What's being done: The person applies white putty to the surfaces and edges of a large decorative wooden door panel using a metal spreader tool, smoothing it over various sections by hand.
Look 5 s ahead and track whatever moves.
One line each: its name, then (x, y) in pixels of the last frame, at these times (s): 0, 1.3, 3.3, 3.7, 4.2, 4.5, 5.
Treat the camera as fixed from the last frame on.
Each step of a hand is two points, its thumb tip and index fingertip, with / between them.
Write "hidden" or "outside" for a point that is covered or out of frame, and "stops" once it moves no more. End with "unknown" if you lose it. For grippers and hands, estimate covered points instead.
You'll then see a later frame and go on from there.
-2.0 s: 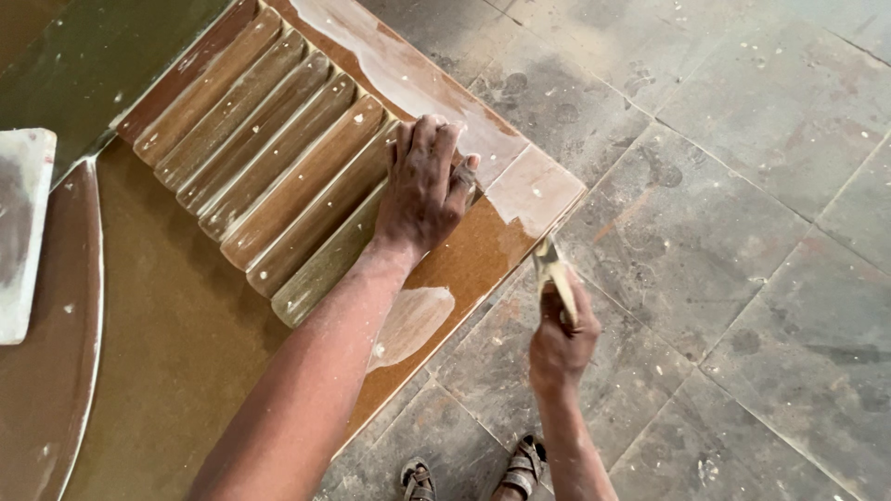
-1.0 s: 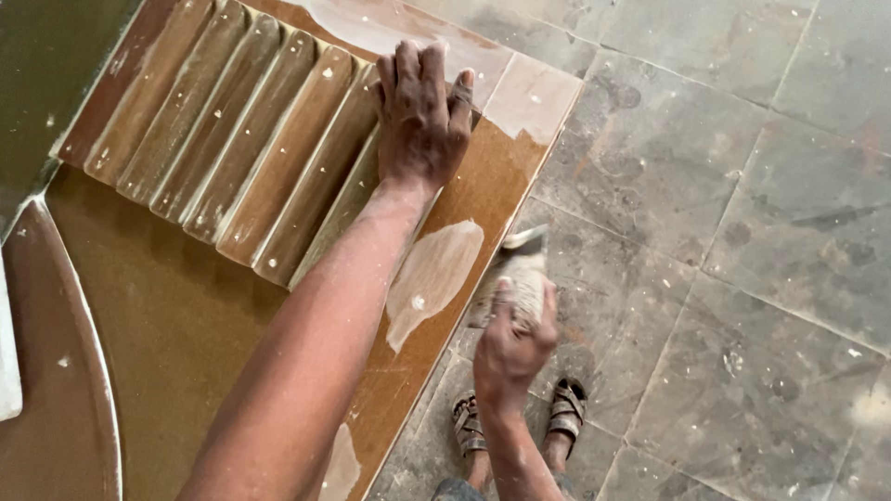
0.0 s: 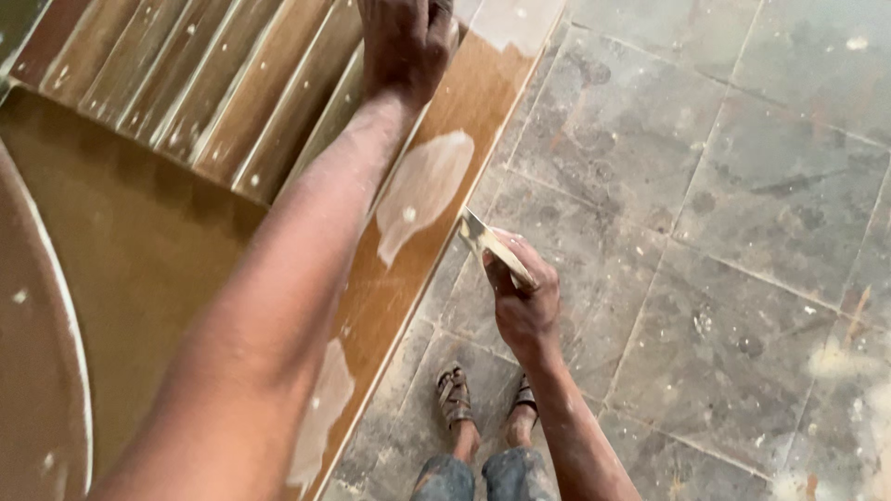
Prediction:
metal putty spreader: (494, 249) (417, 395) outside outside outside outside outside
left hand: (451, 11)/outside (282, 288)/(272, 274) (264, 367)/(267, 359) outside outside stops
right hand: (489, 256)/(487, 241) (420, 406)/(409, 404) outside outside outside outside outside

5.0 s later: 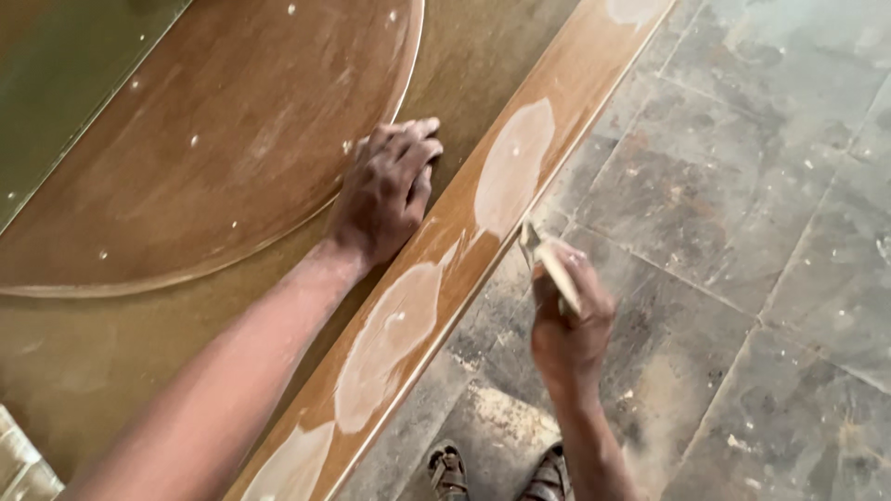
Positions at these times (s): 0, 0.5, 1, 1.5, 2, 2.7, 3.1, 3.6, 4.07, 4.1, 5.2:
metal putty spreader: (551, 269) (482, 385) (455, 360) (520, 302) (440, 451) (418, 493) outside (417, 484) outside outside outside
left hand: (424, 168)/(435, 149) (412, 183)/(419, 165) (322, 315)/(332, 292) (326, 310)/(335, 292) (323, 302)/(334, 288) (329, 298)/(343, 285) (335, 308)/(338, 296) (229, 500)/(249, 464) stops
right hand: (549, 266)/(543, 249) (479, 393)/(478, 378) (444, 369)/(441, 360) (519, 319)/(523, 293) (435, 451)/(437, 432) outside/(412, 486) outside outside/(408, 486) outside outside outside

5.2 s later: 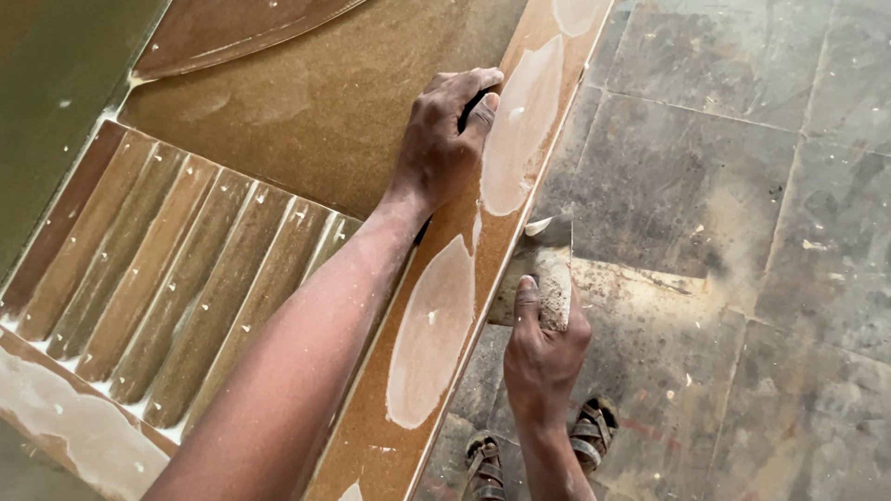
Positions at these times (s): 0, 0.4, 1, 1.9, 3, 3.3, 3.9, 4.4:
metal putty spreader: (537, 273) (512, 299) (562, 260) (454, 458) outside outside outside outside
left hand: (487, 97)/(494, 76) (491, 97)/(497, 77) (487, 99)/(496, 81) (384, 398)/(421, 352) (392, 364)/(413, 337) (390, 361)/(416, 337) (396, 355)/(416, 329) (406, 378)/(416, 342)
right hand: (528, 284)/(523, 274) (506, 325)/(506, 307) (552, 274)/(541, 257) (450, 475)/(453, 440) outside outside outside outside

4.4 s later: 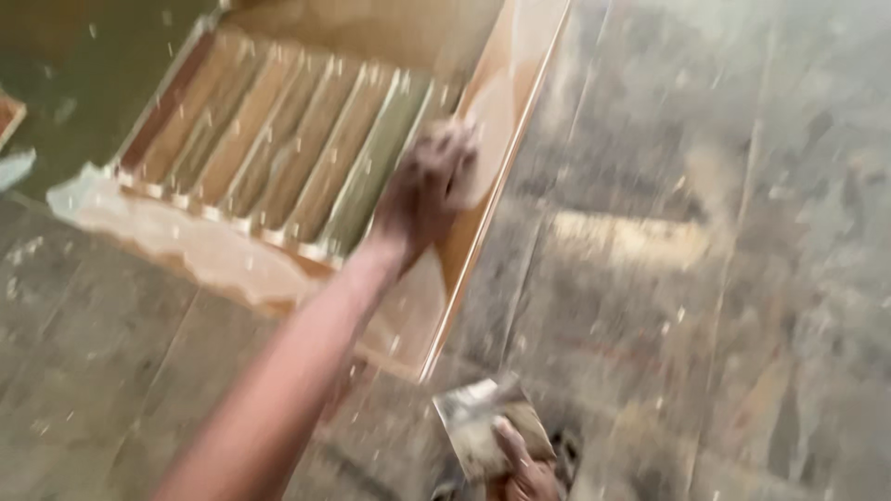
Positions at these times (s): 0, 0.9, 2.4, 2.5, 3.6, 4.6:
metal putty spreader: (490, 424) (727, 90) outside outside outside outside
left hand: (464, 159)/(470, 135) (579, 16)/outside outside outside outside outside
right hand: (488, 422)/(491, 400) (756, 63)/(740, 64) outside outside outside outside

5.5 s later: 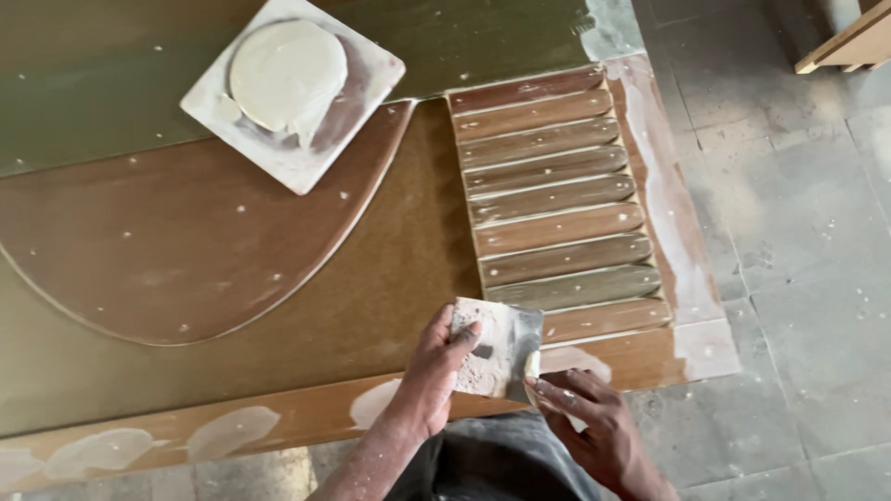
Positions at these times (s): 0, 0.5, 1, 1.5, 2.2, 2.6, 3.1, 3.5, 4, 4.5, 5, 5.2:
metal putty spreader: (494, 349) (529, 329) (545, 330) (553, 341) (524, 356) (472, 319) (452, 337) (449, 347) (442, 351) (420, 354) (398, 350) (391, 347)
left hand: (479, 324)/(484, 311) (508, 314)/(508, 307) (532, 315)/(525, 304) (541, 318)/(527, 306) (505, 333)/(503, 316) (453, 311)/(456, 305) (433, 320)/(439, 315) (433, 328)/(439, 324) (425, 331)/(433, 328) (404, 333)/(410, 330) (382, 332)/(391, 328) (377, 331)/(385, 326)
right hand: (544, 408)/(530, 377) (640, 371)/(636, 343) (647, 376)/(643, 311) (667, 382)/(654, 325) (580, 392)/(563, 361) (562, 388)/(554, 369) (593, 350)/(591, 320) (596, 369)/(587, 322) (576, 373)/(568, 337) (554, 369)/(552, 333) (514, 366)/(508, 329) (513, 377)/(493, 338)

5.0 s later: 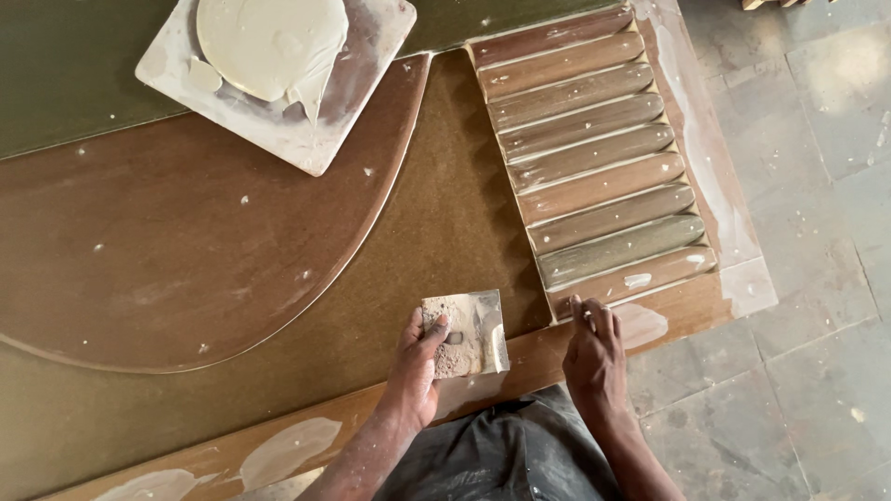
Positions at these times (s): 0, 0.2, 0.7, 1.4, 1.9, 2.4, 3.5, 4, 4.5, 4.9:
metal putty spreader: (464, 334) (455, 332) (454, 336) (462, 331) (498, 324) (524, 316) (527, 314) (526, 316) (528, 320) (532, 313)
left hand: (445, 319)/(447, 312) (439, 318)/(441, 310) (436, 321)/(440, 313) (443, 314)/(446, 307) (479, 308)/(477, 299) (506, 300)/(504, 291) (509, 299)/(503, 290) (508, 297)/(501, 289) (510, 304)/(508, 296) (512, 297)/(511, 288)
right hand: (584, 331)/(574, 295) (583, 342)/(558, 306) (595, 338)/(569, 306) (657, 316)/(641, 276) (654, 317)/(630, 282) (682, 299)/(668, 263) (708, 267)/(693, 230) (707, 266)/(686, 235) (702, 273)/(680, 234) (605, 341)/(575, 319)

